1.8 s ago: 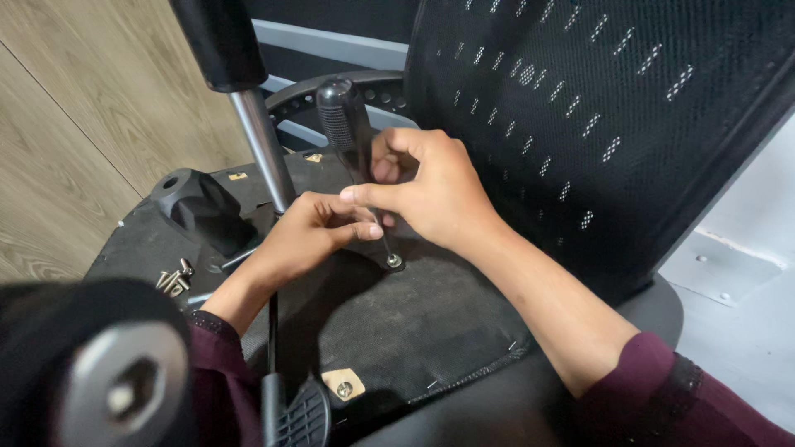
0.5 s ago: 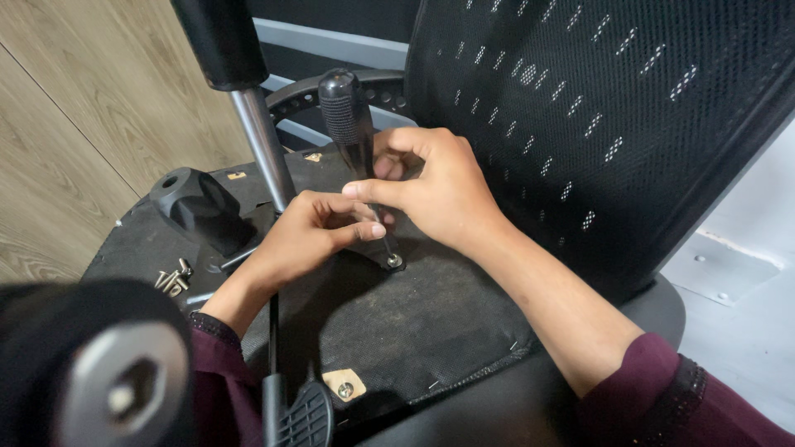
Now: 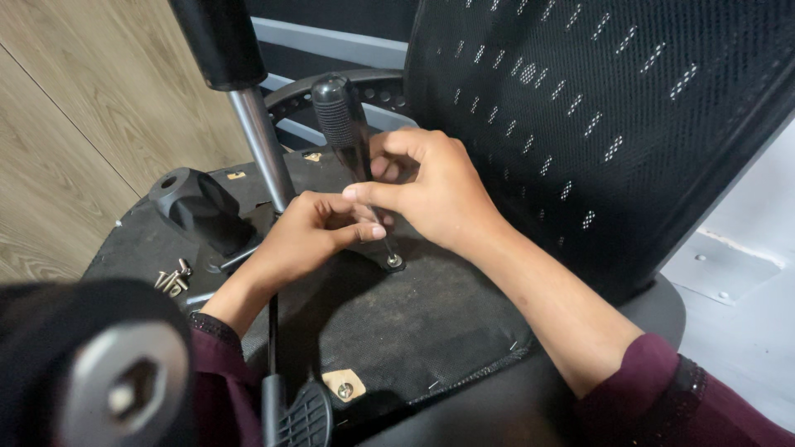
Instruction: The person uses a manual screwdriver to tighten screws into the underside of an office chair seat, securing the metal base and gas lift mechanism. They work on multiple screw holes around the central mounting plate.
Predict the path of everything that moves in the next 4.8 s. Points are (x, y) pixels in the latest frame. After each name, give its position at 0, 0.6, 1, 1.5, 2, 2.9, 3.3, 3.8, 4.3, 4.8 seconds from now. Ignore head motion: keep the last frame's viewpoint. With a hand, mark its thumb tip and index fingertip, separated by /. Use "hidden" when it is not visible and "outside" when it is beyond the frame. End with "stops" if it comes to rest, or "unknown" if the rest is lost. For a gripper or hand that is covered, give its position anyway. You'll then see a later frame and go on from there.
right hand: (354, 194)/(371, 175) (349, 197)/(352, 161) (354, 196)/(375, 176) (356, 189)/(371, 172) (363, 183)/(349, 159) (357, 175)/(363, 154) (359, 180)/(367, 160) (358, 182)/(371, 167) (366, 180)/(355, 173) (358, 191)/(376, 181)

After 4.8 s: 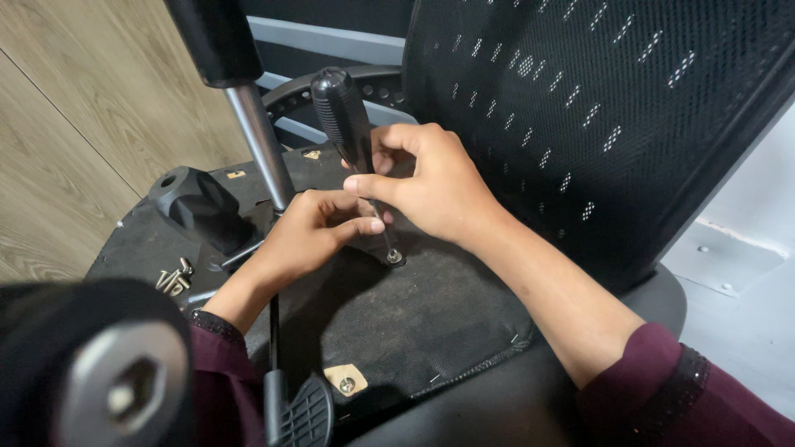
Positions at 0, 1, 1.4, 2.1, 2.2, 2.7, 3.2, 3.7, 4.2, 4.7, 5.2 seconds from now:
black-handled screwdriver: (358, 159) (354, 156) (352, 163) (359, 154) (358, 154) (353, 153) (342, 166) (353, 148) (356, 148) (356, 154) (359, 156)
left hand: (377, 226)/(383, 224) (376, 222)/(385, 221) (376, 227)/(383, 216) (374, 229)/(384, 219) (374, 223)/(390, 216) (375, 224)/(379, 218) (371, 225)/(379, 220) (370, 211)/(381, 215) (372, 216)/(385, 221) (374, 220)/(383, 223) (374, 224)/(378, 220)
right hand: (354, 185)/(371, 175) (350, 184)/(378, 179) (357, 187)/(354, 164) (359, 173)/(354, 160) (358, 170)/(346, 149) (343, 174)/(350, 149) (354, 173)/(341, 143) (348, 163)/(361, 124) (349, 165)/(367, 127) (340, 177)/(362, 148) (356, 179)/(357, 152)

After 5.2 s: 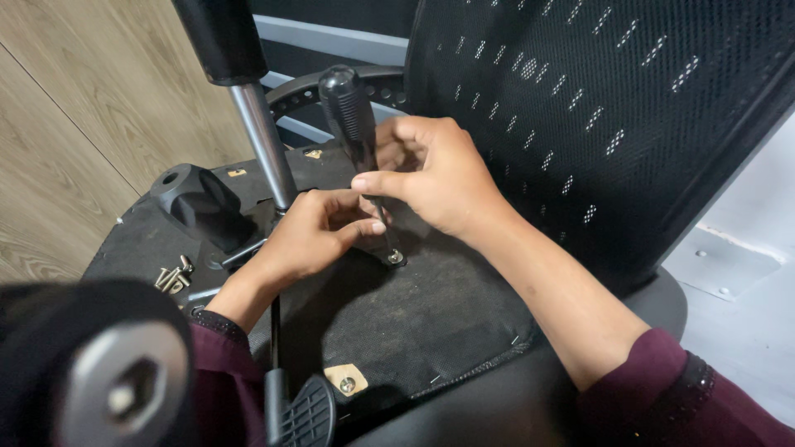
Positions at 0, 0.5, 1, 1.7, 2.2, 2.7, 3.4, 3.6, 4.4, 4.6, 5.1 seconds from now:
black-handled screwdriver: (363, 158) (354, 162) (349, 161) (391, 142) (393, 144) (393, 145) (396, 147) (397, 147) (395, 145) stops
left hand: (377, 226)/(380, 222) (381, 232)/(382, 225) (382, 231)/(382, 223) (387, 258)/(393, 249) (395, 259)/(381, 235) (394, 258)/(404, 243) (406, 254)/(390, 238) (406, 266)/(403, 241) (403, 250)/(384, 240) (409, 268)/(404, 232) (384, 257)/(402, 238)
right hand: (360, 180)/(362, 154) (351, 190)/(378, 179) (351, 194)/(356, 178) (381, 154)/(394, 114) (384, 156)/(398, 122) (385, 155)/(399, 121) (385, 156)/(400, 125) (388, 158)/(403, 127) (386, 155)/(402, 124) stops

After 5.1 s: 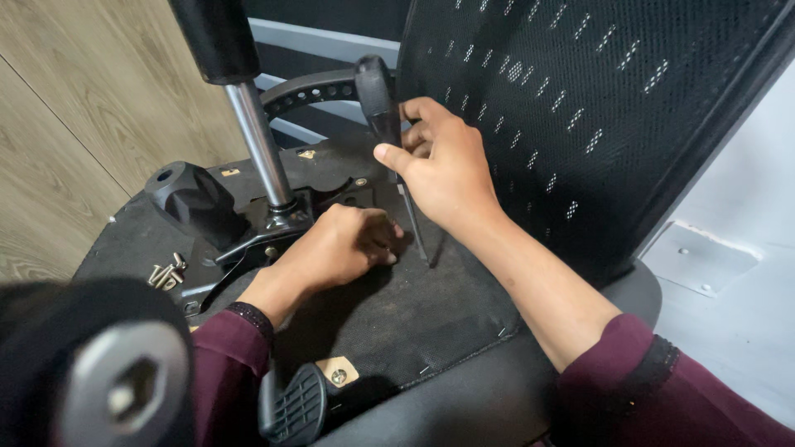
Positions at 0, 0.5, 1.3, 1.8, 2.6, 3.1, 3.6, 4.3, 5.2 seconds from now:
black-handled screwdriver: (390, 140) (375, 135) (423, 251) (432, 344) (365, 118) (349, 133) (344, 148) (347, 158) (341, 167)
left hand: (378, 256)/(395, 237) (354, 248)/(399, 223) (278, 283)/(305, 230) (268, 294)/(302, 242) (359, 229)/(375, 207) (365, 219)/(380, 209) (368, 225)/(379, 218) (373, 232)/(382, 228) (368, 228)/(375, 215)
right hand: (381, 149)/(394, 120) (368, 142)/(367, 102) (442, 261)/(442, 228) (437, 375)/(433, 322) (353, 120)/(356, 100) (341, 137)/(335, 98) (340, 151)/(325, 117) (328, 183)/(330, 149) (339, 198)/(327, 172)

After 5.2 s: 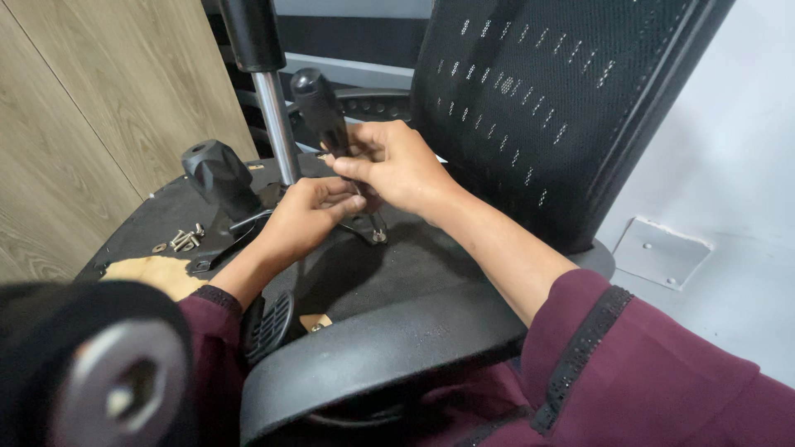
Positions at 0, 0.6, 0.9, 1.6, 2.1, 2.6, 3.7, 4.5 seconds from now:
right hand: (333, 166)/(326, 148) (346, 172)/(349, 146) (344, 171)/(342, 145) (334, 147)/(329, 114) (338, 143)/(328, 111) (333, 145)/(332, 111) (333, 134)/(336, 96) (333, 135)/(328, 102)

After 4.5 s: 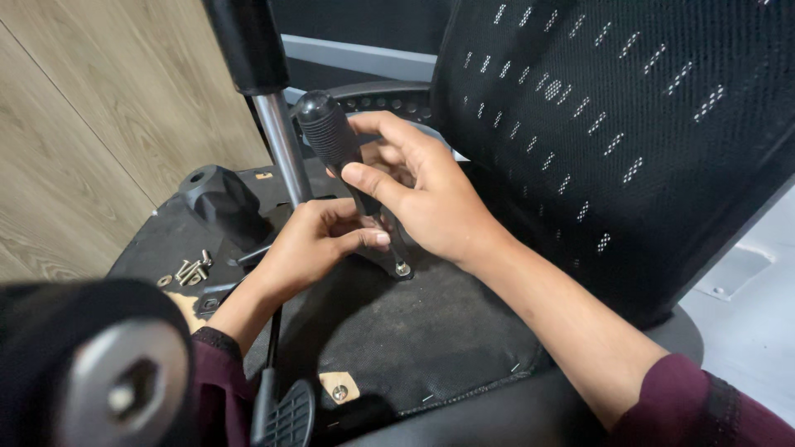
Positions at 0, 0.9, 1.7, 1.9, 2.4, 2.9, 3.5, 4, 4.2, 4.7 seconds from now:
left hand: (379, 237)/(379, 235) (380, 239)/(388, 238) (379, 239)/(391, 238) (378, 240)/(387, 242) (376, 240)/(391, 242) (378, 243)/(391, 242) (376, 241)/(384, 234) (379, 240)/(391, 237) (375, 227)/(391, 226) (374, 229)/(391, 224)
right hand: (348, 174)/(341, 130) (342, 182)/(338, 136) (349, 186)/(345, 151) (344, 194)/(352, 158) (344, 200)/(349, 160) (343, 200)/(346, 161) (343, 209)/(352, 173) (360, 199)/(350, 177) (355, 188)/(356, 162) (348, 196)/(359, 171)

